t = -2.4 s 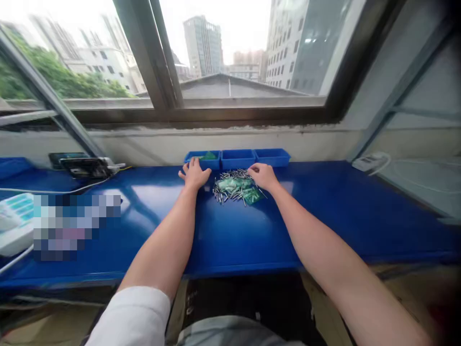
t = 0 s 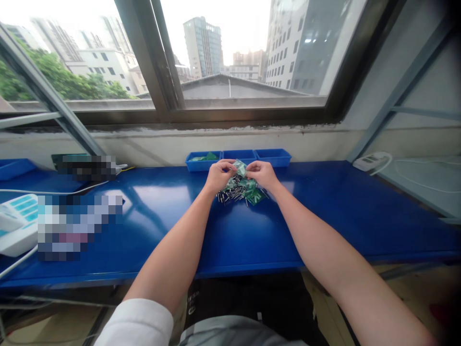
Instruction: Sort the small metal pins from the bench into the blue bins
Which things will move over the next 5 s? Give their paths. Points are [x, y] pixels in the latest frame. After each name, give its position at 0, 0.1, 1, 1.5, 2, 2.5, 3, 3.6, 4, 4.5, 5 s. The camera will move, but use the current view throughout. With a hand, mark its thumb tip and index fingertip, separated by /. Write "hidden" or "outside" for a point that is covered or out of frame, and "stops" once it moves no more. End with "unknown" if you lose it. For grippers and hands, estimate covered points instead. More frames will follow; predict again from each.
small green circuit board: [240, 168] [241, 170] [207, 151] [209, 157] hidden hidden hidden hidden hidden hidden hidden
small green circuit board: [227, 183] [227, 183] [227, 183] [227, 183] [227, 183] [227, 183] [231, 180] [238, 173] [241, 171] [241, 169] [241, 164]
left hand: [237, 170]/[237, 170] [237, 170]/[236, 168] [208, 157]/[202, 151] [208, 168]/[204, 157] [218, 163]/[208, 158] [225, 166]/[221, 161] [234, 183]/[227, 178] [241, 174]/[238, 170] [242, 172]/[238, 169] [238, 172]/[238, 173] [239, 168]/[235, 168]

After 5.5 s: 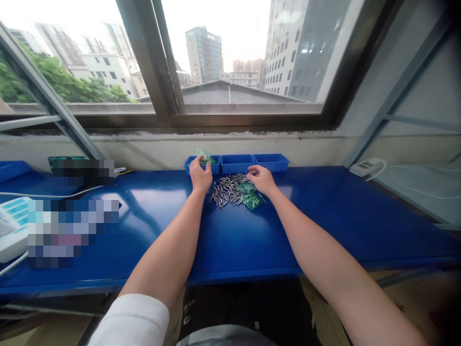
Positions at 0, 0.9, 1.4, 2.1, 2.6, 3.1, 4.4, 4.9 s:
small green circuit board: [246, 188] [246, 188] [244, 189] [239, 185] [239, 176] [239, 173] [210, 160] [210, 160]
left hand: [208, 163]/[204, 156] [221, 175]/[220, 168] [229, 178]/[228, 173] [236, 182]/[236, 180] [240, 179]/[241, 175] [236, 175]/[235, 168] [224, 177]/[213, 162] [224, 176]/[216, 163]
right hand: [248, 176]/[247, 171] [243, 184]/[243, 181] [240, 204]/[238, 182] [239, 184]/[238, 187] [242, 171]/[241, 174] [241, 174]/[241, 171] [240, 180]/[240, 181] [245, 193]/[244, 180]

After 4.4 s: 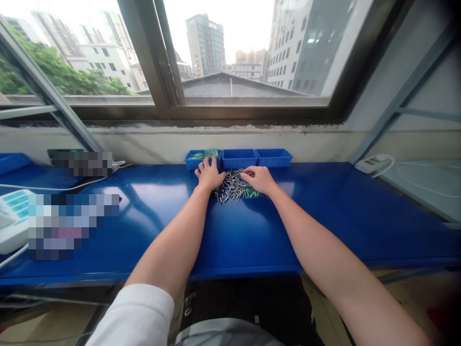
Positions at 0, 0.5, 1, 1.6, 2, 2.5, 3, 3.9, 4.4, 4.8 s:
small green circuit board: [251, 192] [251, 192] [252, 186] [248, 173] [243, 174] [240, 166] [203, 160] [207, 154] [207, 154] hidden
left hand: [226, 172]/[215, 156] [226, 171]/[217, 157] [231, 172]/[226, 160] [235, 170]/[237, 168] [238, 176]/[242, 171] [238, 169]/[237, 166] [206, 164]/[207, 160] [214, 168]/[206, 157] [218, 163]/[208, 160] [222, 161]/[217, 155]
right hand: [242, 175]/[242, 176] [247, 189]/[246, 176] [250, 196]/[248, 181] [248, 176]/[250, 173] [246, 174]/[245, 172] [245, 169]/[246, 163] [254, 170]/[259, 168] [248, 174]/[254, 171] [247, 175]/[253, 173] [243, 177]/[248, 174]

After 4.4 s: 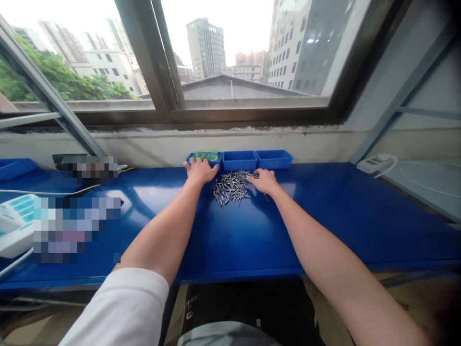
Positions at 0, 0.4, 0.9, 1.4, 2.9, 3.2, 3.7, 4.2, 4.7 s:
small metal pin: hidden hidden hidden hidden [245, 168] [243, 171] [241, 171] [253, 161] hidden
left hand: [218, 164]/[208, 162] [222, 163]/[217, 157] [232, 179]/[226, 174] [234, 206]/[227, 176] [244, 169]/[246, 172] [241, 174]/[243, 176] [238, 174]/[238, 181] [227, 171]/[228, 169] [230, 174]/[230, 173]
right hand: [248, 177]/[254, 174] [243, 179]/[249, 175] [244, 174]/[248, 173] [246, 174]/[252, 174] [245, 169]/[242, 172] [246, 168]/[245, 170] [244, 172]/[242, 170] [258, 163]/[257, 160] [261, 168]/[268, 153]

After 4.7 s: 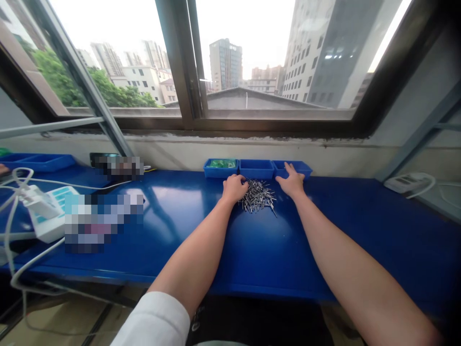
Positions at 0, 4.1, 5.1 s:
left hand: [246, 182]/[245, 181] [236, 160]/[242, 170] [255, 184]/[252, 182]

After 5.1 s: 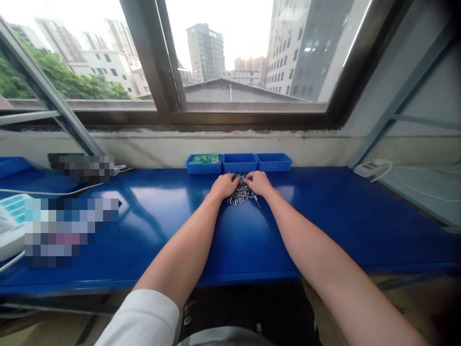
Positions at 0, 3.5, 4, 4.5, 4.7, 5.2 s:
small metal pin: [243, 179] hidden hidden [281, 129] [245, 159] [265, 160]

